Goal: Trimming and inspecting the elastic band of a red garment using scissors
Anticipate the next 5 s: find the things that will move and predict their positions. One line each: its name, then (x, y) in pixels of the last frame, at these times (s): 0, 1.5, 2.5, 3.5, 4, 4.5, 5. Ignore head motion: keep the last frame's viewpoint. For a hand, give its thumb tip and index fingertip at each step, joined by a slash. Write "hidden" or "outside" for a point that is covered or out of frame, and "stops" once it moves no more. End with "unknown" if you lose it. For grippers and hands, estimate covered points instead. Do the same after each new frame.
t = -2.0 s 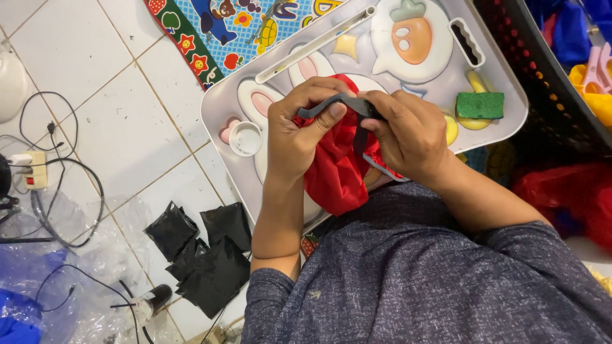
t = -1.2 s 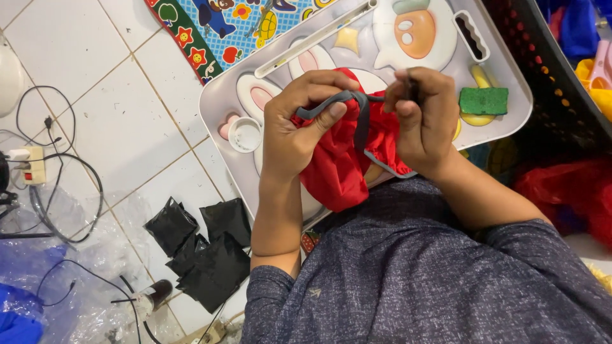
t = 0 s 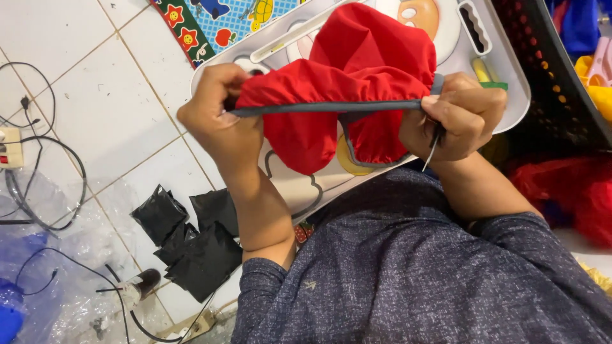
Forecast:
red garment with grey elastic trim: (344, 94) (343, 89) (358, 103) (349, 99) (342, 103) (347, 104) (348, 100)
black thread snips: (435, 141) (384, 128) (419, 81) (416, 110) (432, 110) (415, 112) (411, 112)
left hand: (279, 77)/(249, 79) (305, 97)/(299, 83) (303, 107)/(307, 97) (269, 92)/(263, 111) (251, 98)/(251, 134) (288, 95)/(275, 102) (279, 112)/(274, 99)
right hand: (421, 84)/(437, 105) (349, 97)/(359, 84) (388, 78)/(390, 73) (395, 74)/(406, 78) (419, 77)/(417, 78) (401, 86)/(395, 86) (387, 91)/(385, 89)

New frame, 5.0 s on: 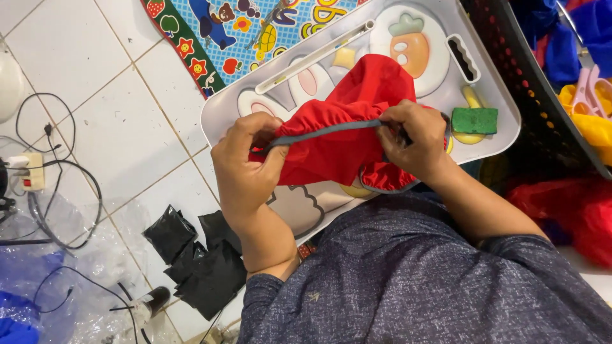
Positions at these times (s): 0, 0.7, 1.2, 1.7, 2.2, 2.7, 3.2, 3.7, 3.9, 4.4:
red garment with grey elastic trim: (346, 126) (345, 130) (341, 129) (342, 130) (339, 132) (309, 136) (300, 149) (291, 146) (285, 149) (261, 156)
black thread snips: (404, 137) (400, 148) (403, 146) (404, 149) (403, 160) (395, 61) (365, 83) (367, 81) (360, 88) (335, 125)
left hand: (284, 138)/(280, 126) (285, 133)/(280, 134) (282, 134)/(275, 140) (280, 132)/(275, 134) (293, 140)/(292, 135) (212, 138)/(215, 147) (220, 140)/(237, 146) (174, 164)/(200, 156) (158, 172)/(180, 175) (172, 168)/(188, 176)
right hand: (381, 118)/(379, 116) (370, 130)/(372, 121) (375, 126)/(377, 118) (377, 126)/(376, 118) (370, 131)/(369, 125) (351, 58)/(355, 58) (331, 100)/(331, 99) (337, 106)/(333, 106) (327, 112)/(326, 112) (302, 133)/(298, 112)

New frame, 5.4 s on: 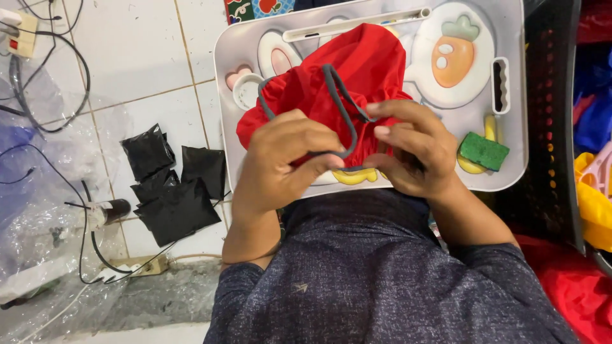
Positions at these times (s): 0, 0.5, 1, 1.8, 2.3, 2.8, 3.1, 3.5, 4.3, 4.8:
red garment with grey elastic trim: (330, 91) (340, 92) (352, 99) (348, 100) (347, 104) (353, 93) (354, 99) (356, 101) (360, 109) (354, 115)
black thread snips: (409, 159) (397, 174) (436, 144) (433, 118) (451, 107) (424, 145) (429, 119) (440, 117) (448, 159) (439, 117)
left hand: (342, 160)/(343, 150) (357, 169)/(355, 159) (305, 123)/(311, 136) (312, 124)/(308, 136) (285, 119)/(289, 134) (342, 130)/(352, 124) (331, 122)/(329, 133) (317, 122)/(318, 135) (297, 133)/(302, 145) (331, 130)/(312, 130)
right hand: (361, 155)/(378, 132) (374, 140)/(374, 145) (432, 111)/(430, 113) (403, 106)/(401, 105) (419, 101)/(420, 103) (376, 132)/(389, 102) (389, 115)/(395, 113) (400, 113)/(405, 112) (458, 115)/(451, 123) (410, 107)/(413, 100)

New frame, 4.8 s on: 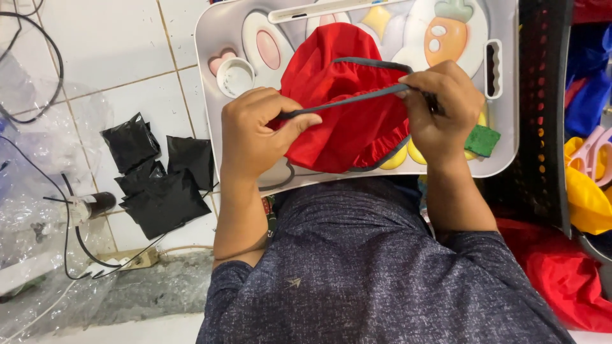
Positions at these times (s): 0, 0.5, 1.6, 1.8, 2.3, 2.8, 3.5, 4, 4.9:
red garment with grey elastic trim: (344, 100) (351, 106) (373, 100) (370, 89) (368, 87) (373, 98) (374, 88) (371, 104) (378, 109)
black thread snips: (432, 101) (469, 85) (473, 105) (457, 117) (477, 142) (507, 76) (440, 118) (488, 97) (454, 111)
left hand: (320, 117)/(300, 117) (314, 100)/(309, 109) (330, 105)/(336, 92) (329, 68)/(331, 66) (277, 66)/(284, 88) (357, 101)/(343, 85) (369, 102)/(360, 108) (339, 86)/(330, 100) (356, 103)/(359, 93)
right hand: (402, 90)/(405, 84) (418, 65)/(430, 51) (427, 73)/(434, 69) (450, 65)/(447, 63) (480, 78)/(469, 85) (460, 68)/(465, 67) (394, 109)/(399, 103) (449, 89)/(444, 89) (418, 82)/(419, 76)

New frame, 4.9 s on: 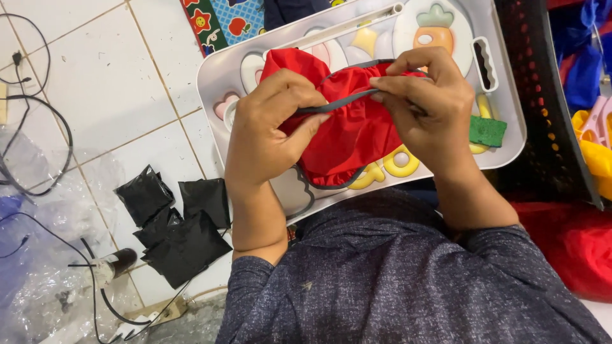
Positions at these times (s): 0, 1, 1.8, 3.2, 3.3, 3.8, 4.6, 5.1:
red garment with grey elastic trim: (346, 119) (344, 112) (341, 120) (342, 114) (342, 114) (340, 117) (342, 121) (333, 97)
black thread snips: (417, 108) (440, 138) (400, 129) (438, 98) (436, 99) (399, 131) (385, 132) (425, 129)
left hand: (323, 118)/(322, 108) (294, 86)/(307, 104) (315, 88)/(311, 93) (299, 93)/(301, 110) (320, 111)/(301, 110) (322, 88)/(296, 105) (324, 102)/(321, 100) (260, 91)/(263, 112)
right hand: (380, 89)/(377, 84) (440, 89)/(434, 101) (371, 109)/(371, 84) (398, 83)/(395, 85) (396, 84)/(394, 87) (371, 101)/(371, 100) (364, 91)/(369, 90) (422, 75)/(420, 87)

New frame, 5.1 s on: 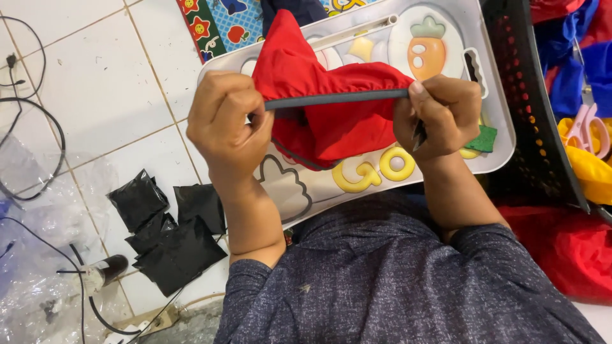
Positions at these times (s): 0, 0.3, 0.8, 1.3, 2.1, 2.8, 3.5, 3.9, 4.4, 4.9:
red garment with grey elastic trim: (330, 100) (329, 107) (335, 113) (338, 119) (340, 123) (341, 125) (344, 126) (346, 130) (348, 114) (347, 110)
black thread snips: (419, 134) (438, 133) (439, 93) (456, 75) (451, 82) (427, 79) (400, 132) (385, 144) (401, 144) (403, 155)
left hand: (259, 93)/(262, 114) (237, 101)/(260, 125) (292, 101)/(295, 101) (281, 113)/(285, 107) (302, 110)/(306, 107) (315, 102)/(319, 104) (329, 124)/(331, 110) (331, 120)/(329, 106) (325, 105)/(321, 114) (326, 110)/(325, 110)
right hand: (416, 81)/(414, 93) (431, 85)/(427, 96) (401, 85)/(396, 87) (425, 71)/(419, 77) (418, 75)/(412, 78) (392, 71)/(397, 62) (366, 94)/(376, 89) (367, 101)/(372, 107) (355, 122)/(383, 106) (373, 109)/(383, 116)

